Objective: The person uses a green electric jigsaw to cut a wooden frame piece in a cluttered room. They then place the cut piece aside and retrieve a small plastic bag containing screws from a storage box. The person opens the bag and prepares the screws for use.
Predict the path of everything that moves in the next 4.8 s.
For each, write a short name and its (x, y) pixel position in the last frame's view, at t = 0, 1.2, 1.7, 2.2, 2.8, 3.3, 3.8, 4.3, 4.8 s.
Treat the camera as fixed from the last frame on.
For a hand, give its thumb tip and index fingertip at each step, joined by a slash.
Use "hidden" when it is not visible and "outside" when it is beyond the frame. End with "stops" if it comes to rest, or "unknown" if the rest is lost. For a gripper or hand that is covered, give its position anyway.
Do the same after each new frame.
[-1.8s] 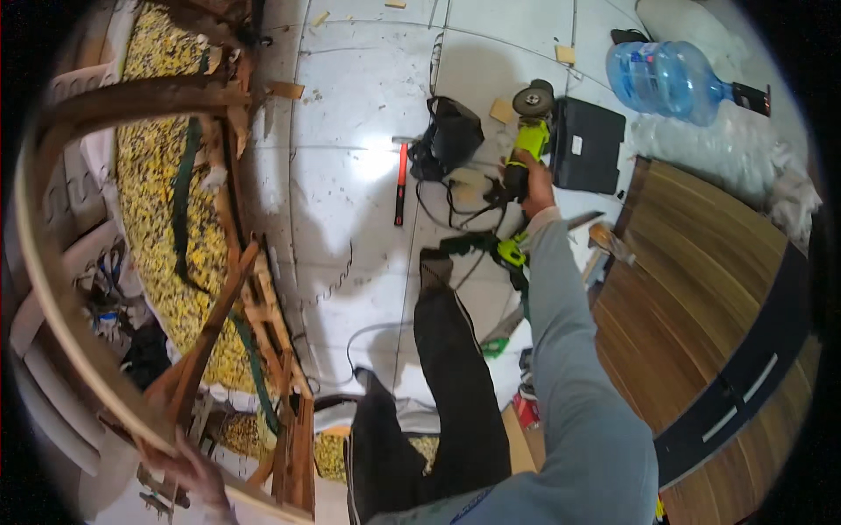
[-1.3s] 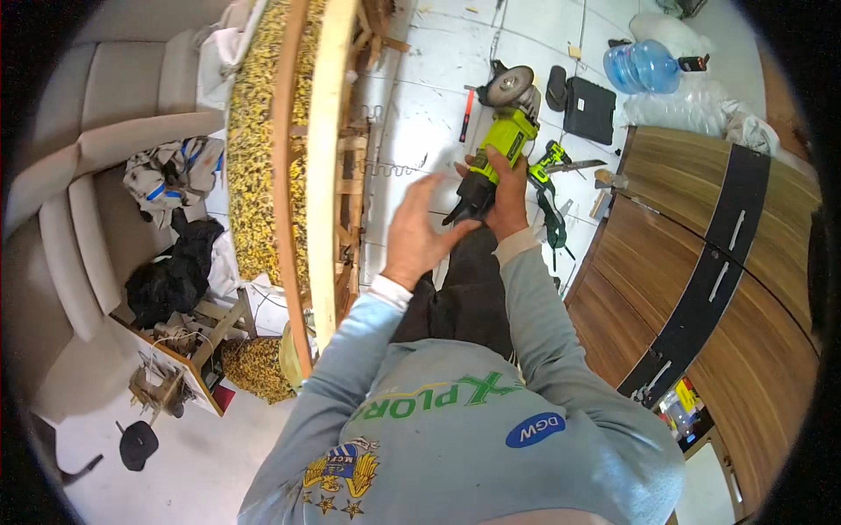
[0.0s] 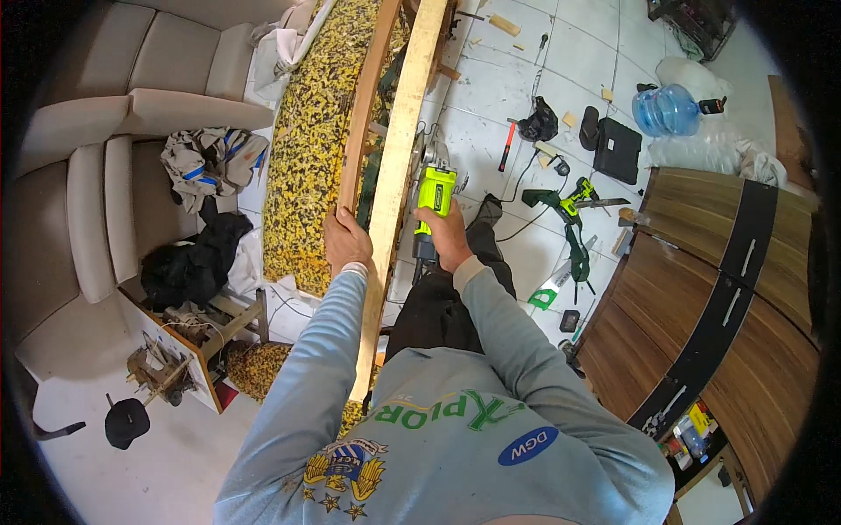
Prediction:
wooden sofa frame: (388, 164) (400, 162) (396, 155) (396, 151) (395, 152) (393, 151) (395, 150) stops

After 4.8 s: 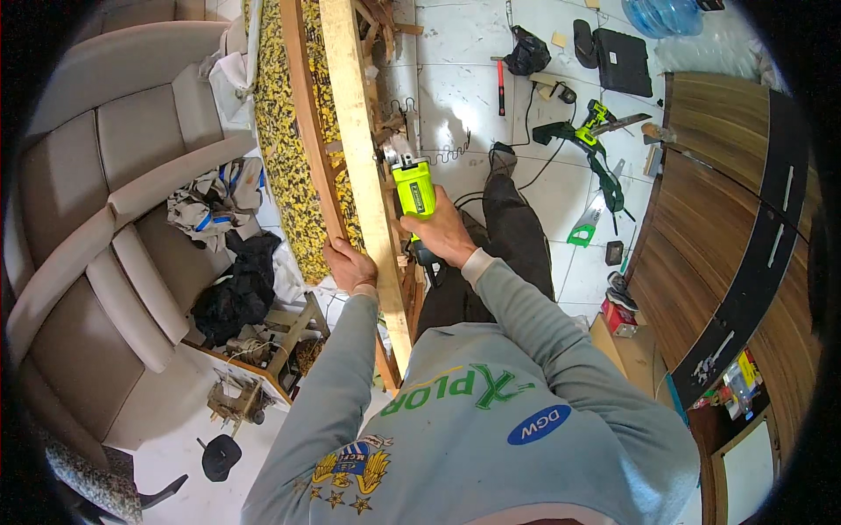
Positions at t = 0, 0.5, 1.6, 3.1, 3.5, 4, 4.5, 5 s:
right hand: (407, 218)/(422, 196) (408, 220)/(425, 198) (416, 213)/(434, 185) (421, 209)/(438, 176) (421, 210)/(439, 178) (418, 205)/(436, 176) (418, 208)/(438, 178) (422, 211)/(437, 182)

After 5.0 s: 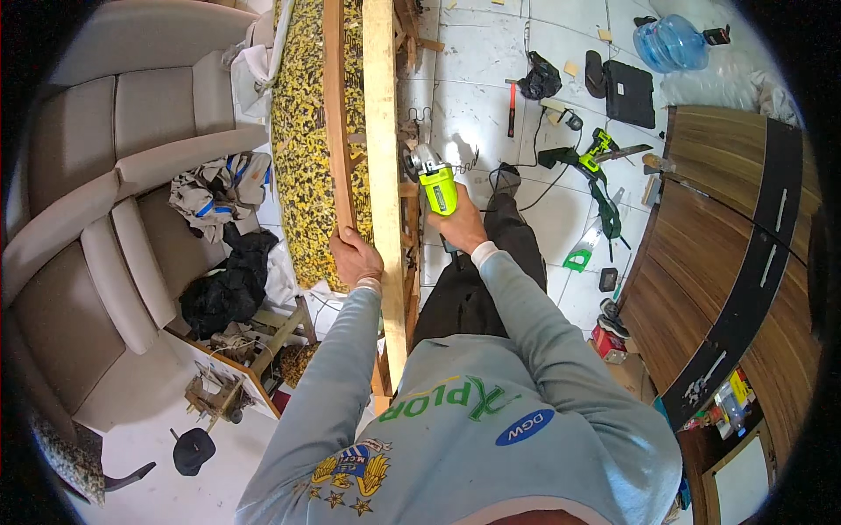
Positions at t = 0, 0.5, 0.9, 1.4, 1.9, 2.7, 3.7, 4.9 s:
green angle grinder: (440, 192) (437, 195) (443, 172) (435, 190) (435, 182) (438, 193) (564, 222) (535, 313)
wooden sofa frame: (381, 155) (381, 154) (379, 151) (382, 154) (384, 152) (381, 155) (386, 150) (391, 277)
left hand: (347, 230)/(337, 232) (347, 230)/(337, 231) (347, 229)/(337, 232) (347, 230)/(338, 231) (348, 230)/(338, 231) (348, 229)/(337, 230) (405, 159)/(346, 145) (418, 310)/(367, 309)
right hand: (432, 214)/(448, 187) (429, 219)/(444, 194) (430, 196)/(447, 176) (422, 213)/(436, 191) (424, 204)/(439, 185) (429, 213)/(447, 188) (544, 234)/(553, 224) (530, 331)/(531, 316)

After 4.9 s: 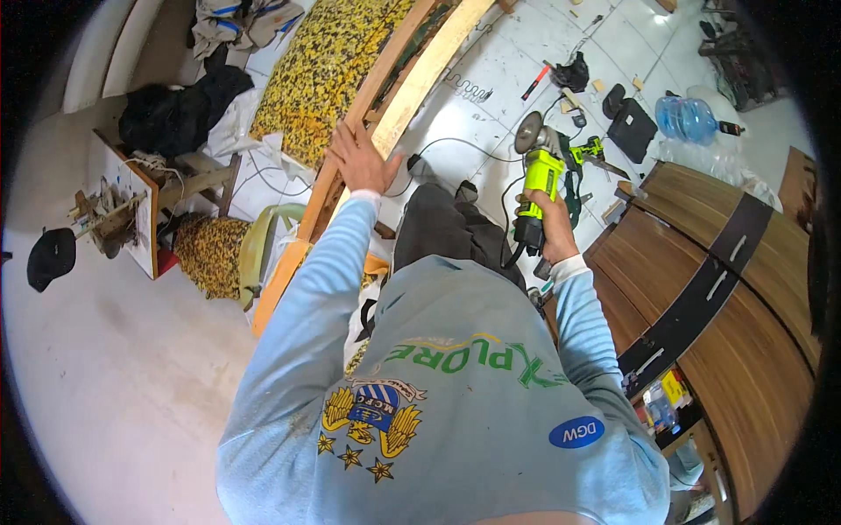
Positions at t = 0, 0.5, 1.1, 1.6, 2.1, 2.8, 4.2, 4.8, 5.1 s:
green angle grinder: (539, 181) (498, 202) (566, 192) (607, 208) (624, 196) (649, 148) (623, 176) (602, 199) (593, 201)
wooden sofa frame: (407, 92) (426, 78) (463, 21) (463, 21) (463, 21) (463, 21) (463, 21) (401, 17) (391, 12)
left hand: (400, 152)/(353, 120) (401, 147)/(375, 98) (508, 237)/(511, 202) (558, 257)/(552, 220) (582, 242)/(573, 203) (603, 161)/(592, 165) (515, 99)/(510, 64) (313, 27)/(336, 17) (300, 23)/(328, 11)
right hand: (530, 193)/(528, 189) (485, 214)/(486, 210) (546, 186)/(546, 186) (592, 202)/(586, 203) (605, 185)/(597, 186) (634, 136)/(630, 138) (611, 181)/(602, 186) (589, 201)/(589, 207) (581, 206)/(583, 210)

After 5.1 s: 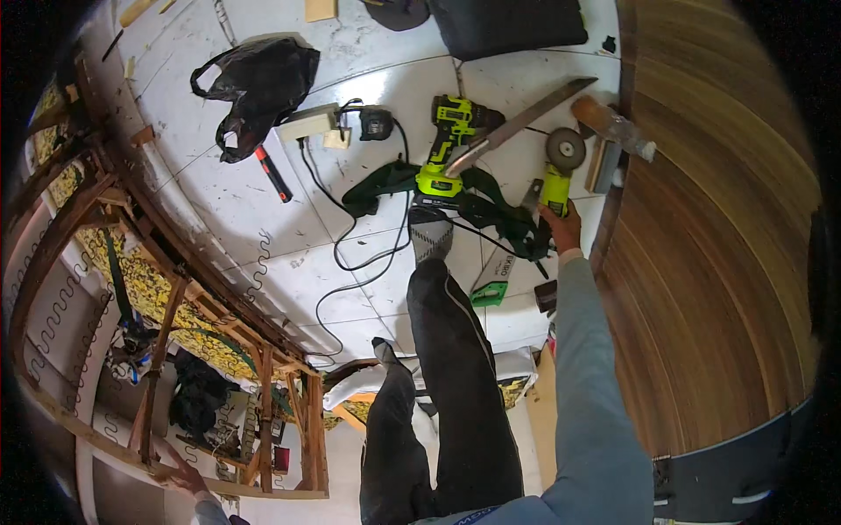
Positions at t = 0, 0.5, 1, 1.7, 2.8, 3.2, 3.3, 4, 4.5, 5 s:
wooden sofa frame: (151, 302) (163, 300) (162, 304) (133, 331) (143, 433) (189, 474) (203, 468) (253, 467) (248, 462) (269, 494)
left hand: (177, 462)/(164, 439) (169, 459)/(157, 438) (177, 461)/(166, 438) (186, 441)/(158, 456) (185, 431)/(156, 452) (175, 452)/(153, 453) (174, 460)/(154, 461) (344, 476)/(326, 461) (336, 477)/(318, 463) (311, 479)/(286, 472)
right hand: (543, 205)/(555, 195) (556, 206)/(571, 188) (556, 213)/(581, 205) (431, 195)/(440, 190) (317, 286)/(318, 264) (172, 447)/(153, 462) (166, 436)/(145, 450) (158, 410)/(130, 396) (142, 404)/(121, 386) (242, 476)/(237, 470)

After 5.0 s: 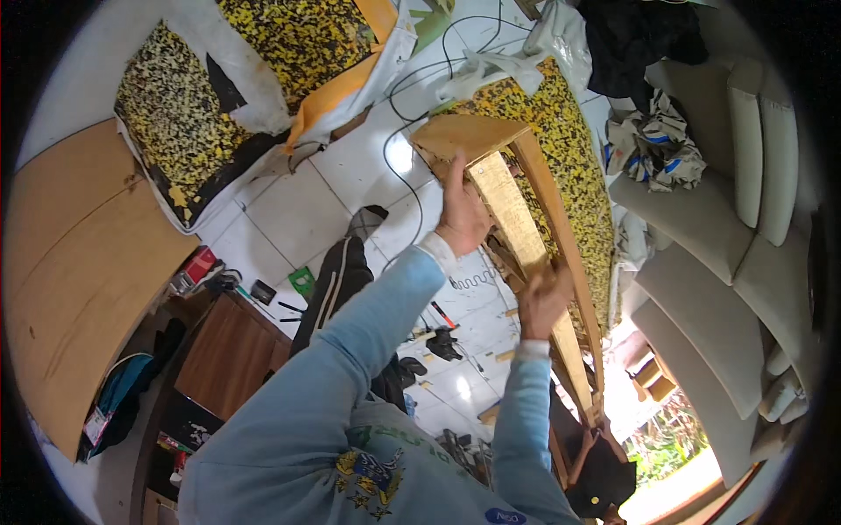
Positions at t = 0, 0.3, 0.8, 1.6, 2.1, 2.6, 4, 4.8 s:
wooden sofa frame: (536, 249) (545, 247) (544, 254) (517, 253) (475, 276) (491, 250) (551, 318) (551, 318)
left hand: (445, 150)/(500, 157) (487, 136)/(531, 158) (482, 151)/(499, 167) (488, 197)/(485, 143) (436, 185)/(465, 164) (449, 166)/(485, 146) (401, 264)/(415, 237) (429, 357)/(441, 340)
right hand: (543, 275)/(557, 257) (548, 248)/(553, 235) (546, 250)/(554, 237) (530, 229)/(524, 239) (493, 239)/(498, 255) (517, 218)/(513, 241) (329, 372)/(310, 353) (337, 381)/(331, 375)

